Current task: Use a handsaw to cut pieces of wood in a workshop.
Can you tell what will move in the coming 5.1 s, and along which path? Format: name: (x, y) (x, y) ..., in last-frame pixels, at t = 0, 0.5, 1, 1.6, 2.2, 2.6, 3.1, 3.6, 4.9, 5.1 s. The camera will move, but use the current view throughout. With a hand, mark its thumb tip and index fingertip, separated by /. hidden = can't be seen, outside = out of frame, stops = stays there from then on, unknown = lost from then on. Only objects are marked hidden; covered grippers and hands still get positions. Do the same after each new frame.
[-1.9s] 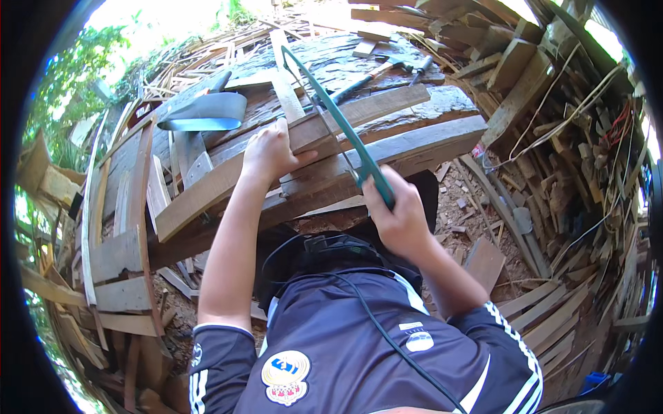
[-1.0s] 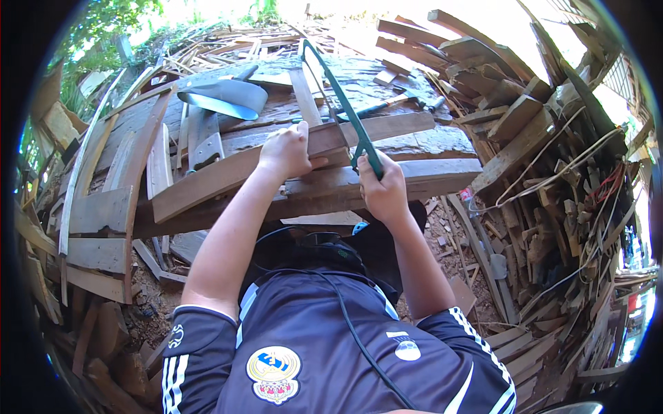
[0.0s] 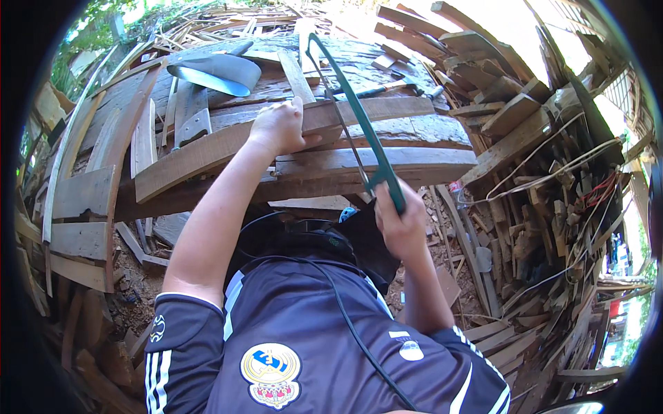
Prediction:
teal hacksaw: (354, 119) (365, 134) (360, 128) (356, 119) (374, 139) (332, 81) (354, 121) (369, 125) (454, 118) (438, 109)
long curved brown wood piece: (285, 129) (285, 129) (279, 129) (281, 126) (278, 125) (282, 127) (280, 130) (282, 137) (252, 54) (251, 71)
wood block with attached slat: (299, 83) (299, 83) (299, 83) (299, 83) (299, 83) (299, 83) (299, 83) (294, 78) (208, 40) (222, 71)
left hand: (317, 139)/(292, 115) (320, 138)/(293, 115) (320, 138)/(289, 117) (318, 132)/(289, 113) (319, 131)/(287, 113) (322, 132)/(288, 110) (320, 134)/(290, 114) (317, 143)/(297, 123) (235, 82)/(222, 61) (237, 92)/(225, 73)
right hand: (379, 187)/(378, 201) (393, 206)/(389, 223) (388, 192)/(385, 206) (379, 168)/(379, 185) (401, 195)/(397, 216) (348, 112)/(356, 130) (372, 193)/(373, 208) (381, 210)/(382, 229) (445, 177)/(446, 201) (428, 157)/(439, 174)

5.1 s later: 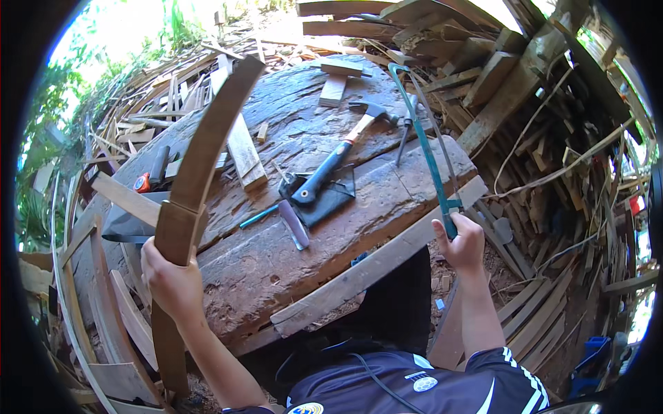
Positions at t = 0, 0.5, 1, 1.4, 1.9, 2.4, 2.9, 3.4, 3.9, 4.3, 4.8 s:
teal hacksaw: (430, 150) (403, 148) (400, 153) stops
long curved brown wood piece: (181, 212) (178, 232) (160, 240) (160, 251) (183, 250) stops
small purple sandpaper roll: (294, 225) (294, 225) (294, 225) (294, 225) (294, 225) (294, 225) (294, 225) (294, 225) (294, 225) (303, 216) (352, 174)
left hand: (184, 247)/(157, 237) (185, 247)/(162, 239) (171, 258)/(142, 252) (170, 269)/(143, 264) (190, 268)/(163, 259) stops
right hand: (433, 221)/(449, 229) (422, 203)/(440, 208) (294, 163)/(283, 155) (286, 171)/(281, 167) (272, 137)/(275, 136) (267, 133)/(273, 138) (271, 148)/(282, 151) (291, 147)/(298, 148) (247, 187)/(256, 149) (304, 221)/(290, 209) (332, 189)/(334, 163)

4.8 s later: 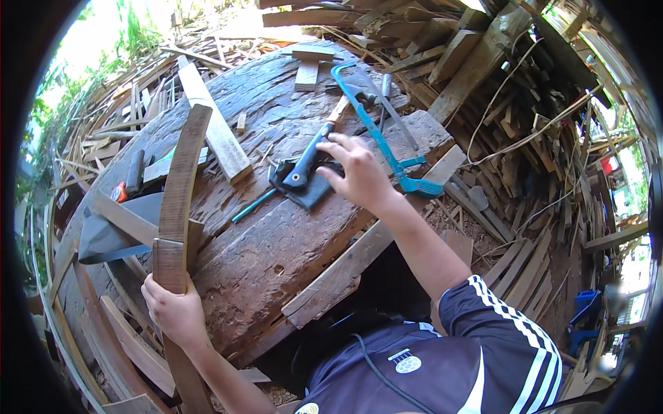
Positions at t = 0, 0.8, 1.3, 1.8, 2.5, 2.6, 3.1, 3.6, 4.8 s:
long curved brown wood piece: (170, 259) (172, 254) (170, 258) (168, 263) (172, 262) (171, 263) (170, 261) (195, 267) (272, 244)
pale flat wooden plank: (215, 124) (215, 124) (215, 124) (215, 124) (241, 175) (252, 186) (264, 199) (256, 201) (256, 201)
small purple sandpaper roll: (340, 153) (314, 122) stops
black sandpaper sheet: (309, 188) (306, 186) (340, 74) (313, 89) stops
left hand: (179, 276)/(151, 274) (180, 271)/(153, 269) (181, 272)/(154, 272) (180, 272)/(155, 274) (186, 272)/(156, 272) (185, 274)/(154, 273) (180, 268)/(153, 272) (197, 283)/(169, 272) (255, 270)/(237, 244)
right hand: (321, 171)/(320, 144) (333, 188)/(323, 178) (360, 84)/(354, 73) (244, 168)/(246, 136) (281, 241)/(271, 185) (297, 259)/(284, 202) (308, 284)/(296, 227) (320, 283)/(314, 226) (339, 278)/(336, 274)

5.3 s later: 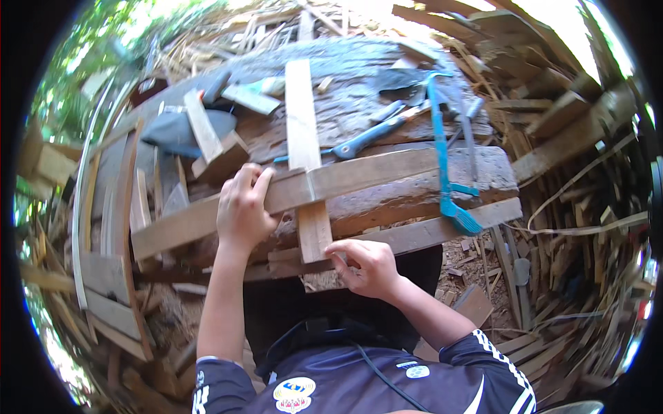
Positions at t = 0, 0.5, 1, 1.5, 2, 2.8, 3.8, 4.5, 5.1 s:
left hand: (271, 208)/(269, 177) (263, 273)/(256, 260) (262, 270)/(257, 268) (264, 274)/(252, 263) (261, 258)/(257, 248) (254, 247)/(252, 237) (261, 245)/(259, 235) (258, 242)/(254, 232) (263, 242)/(260, 230)
right hand: (335, 260)/(332, 254) (452, 218)/(458, 202) (454, 232)/(455, 212) (451, 228)/(453, 209) (444, 212)/(448, 197) (411, 194)/(429, 178) (431, 191)/(447, 182) stops

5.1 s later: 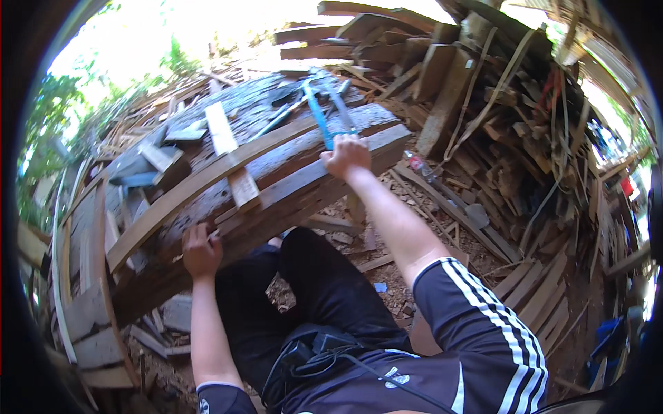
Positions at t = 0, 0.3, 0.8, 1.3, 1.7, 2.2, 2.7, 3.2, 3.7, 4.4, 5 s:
teal hacksaw: (326, 114) (325, 115) (289, 145) (275, 216) (249, 172) (245, 172) (283, 245) (264, 217) (278, 236) (294, 230) (236, 171)
long curved brown wood piece: (218, 171) (218, 171) (208, 172) (220, 194) (219, 193) (222, 192) (222, 198) (215, 200) (217, 196) (221, 196) (217, 191)
left hand: (211, 237)/(206, 227) (209, 236)/(205, 228) (194, 202)/(180, 175) (205, 220)/(195, 200) (210, 218)/(196, 204) (208, 216)/(199, 201) (210, 224)/(196, 208) (206, 226)/(194, 211) (209, 217)/(203, 203) (208, 225)/(198, 200) (199, 218)/(192, 196)
right hand: (328, 152)/(340, 145) (331, 145)/(343, 143) (308, 182)/(315, 197) (328, 261)/(336, 274) (277, 211)/(285, 225) (267, 215)/(277, 227) (341, 303)/(352, 312) (333, 252)/(345, 260) (341, 291)/(350, 292) (374, 276)/(374, 289) (268, 213)/(273, 217)

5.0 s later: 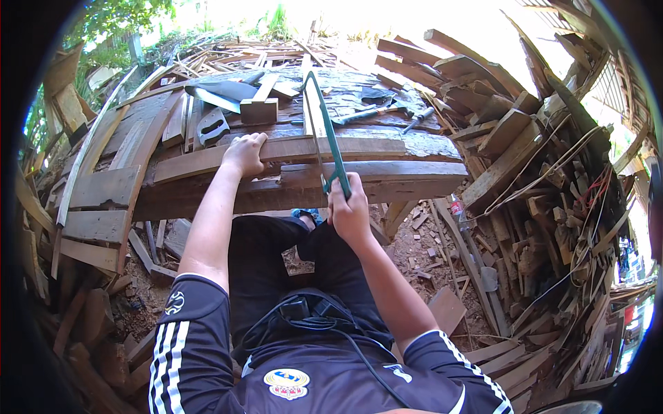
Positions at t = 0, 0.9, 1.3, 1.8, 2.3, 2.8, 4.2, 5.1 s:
teal hacksaw: (326, 135) (337, 137) (332, 178) (342, 150) (353, 185) (348, 165) (359, 173) (344, 133)
long curved brown wood piece: (280, 150) (289, 163) (287, 165) (291, 163) (288, 166) (285, 168) (291, 172) (294, 169)
left hand: (260, 162)/(263, 141) (307, 177)/(286, 150) (311, 177)/(289, 151) (315, 173)/(288, 149) (317, 183)/(288, 153) (309, 193)/(287, 158) (320, 187)/(296, 160) (325, 185)/(300, 157)
right hand: (334, 181)/(335, 187) (341, 175)/(343, 185) (329, 230)/(335, 235) (346, 188)/(350, 205) (364, 246)/(365, 261) (364, 221)/(365, 241) (378, 225)/(382, 246) (361, 170)/(365, 187)

